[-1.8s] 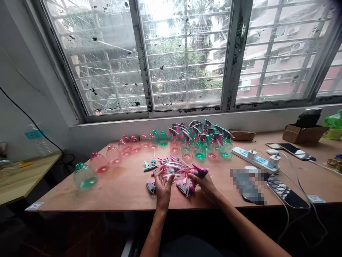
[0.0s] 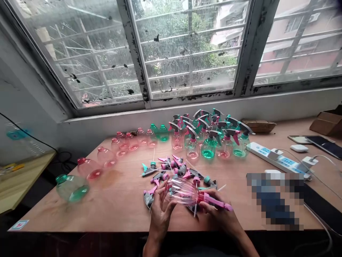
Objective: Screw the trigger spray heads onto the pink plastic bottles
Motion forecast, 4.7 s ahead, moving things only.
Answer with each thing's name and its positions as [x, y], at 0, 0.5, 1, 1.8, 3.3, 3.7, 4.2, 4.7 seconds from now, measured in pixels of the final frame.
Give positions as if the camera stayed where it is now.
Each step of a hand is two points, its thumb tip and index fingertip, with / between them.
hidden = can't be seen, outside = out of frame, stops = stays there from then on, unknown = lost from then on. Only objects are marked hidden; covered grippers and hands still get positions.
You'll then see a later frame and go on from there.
left hand: [174, 201]/[169, 187] [181, 204]/[169, 181] [182, 203]/[173, 186] [181, 197]/[171, 179] [182, 197]/[171, 181] [183, 197]/[170, 181] [183, 200]/[169, 182] [182, 200]/[170, 182]
right hand: [199, 202]/[200, 195] [200, 197]/[201, 194] [203, 197]/[205, 192] stops

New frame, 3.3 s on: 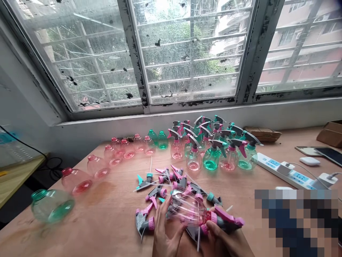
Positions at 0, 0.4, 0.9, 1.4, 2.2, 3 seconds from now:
right hand: [208, 219]/[207, 216] [207, 220]/[207, 224] [208, 221]/[206, 220] [208, 222]/[207, 215] [206, 222]/[206, 218] [209, 222]/[208, 214]

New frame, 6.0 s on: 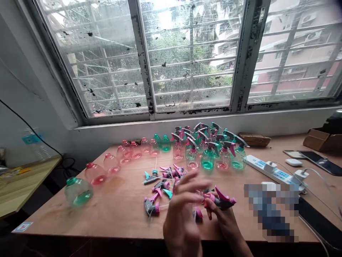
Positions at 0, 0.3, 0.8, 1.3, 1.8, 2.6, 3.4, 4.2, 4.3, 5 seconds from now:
pink plastic bottle with pink and grey trigger spray head: [202, 198] [194, 195] [193, 193] [189, 194] [190, 194] [188, 195] [190, 195] [189, 194] stops
left hand: [185, 206]/[186, 189] [179, 197]/[172, 185] [183, 204]/[174, 186] unknown
right hand: [207, 198]/[206, 197] [209, 201]/[208, 199] [206, 199]/[206, 198] [202, 200]/[201, 200] [201, 200]/[200, 198] [200, 201]/[198, 203] [202, 199]/[200, 199] [200, 200]/[197, 201] [199, 202]/[197, 203] [198, 202]/[197, 199]

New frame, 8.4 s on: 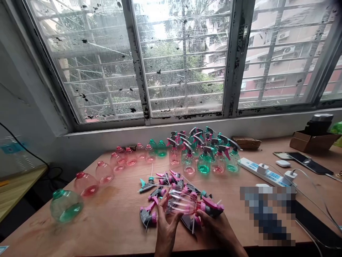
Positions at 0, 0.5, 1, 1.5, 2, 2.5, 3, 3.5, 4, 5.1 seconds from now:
right hand: [198, 209]/[196, 203] [198, 209]/[196, 206] [197, 210]/[196, 206] [199, 209]/[197, 205] [199, 209]/[196, 203] [197, 210]/[197, 207] [195, 216]/[196, 206] [195, 215]/[197, 206] [197, 209]/[198, 205] [198, 209]/[197, 205]

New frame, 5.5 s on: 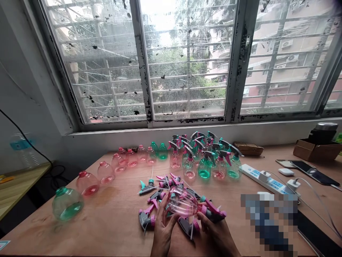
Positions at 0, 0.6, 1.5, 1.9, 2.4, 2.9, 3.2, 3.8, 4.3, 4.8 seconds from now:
left hand: [177, 212]/[168, 195] [179, 214]/[170, 197] [178, 214]/[170, 198] [182, 217]/[170, 197] [181, 215]/[168, 195] [179, 215]/[167, 196] [182, 215]/[170, 196] [180, 215]/[170, 196] stops
right hand: [199, 211]/[197, 208] [201, 211]/[198, 208] [198, 213]/[196, 204] [199, 212]/[196, 203] [199, 211]/[196, 205] [196, 215]/[194, 205] [199, 211]/[197, 199] [201, 209]/[198, 203] [200, 210]/[198, 205] [200, 210]/[199, 206]

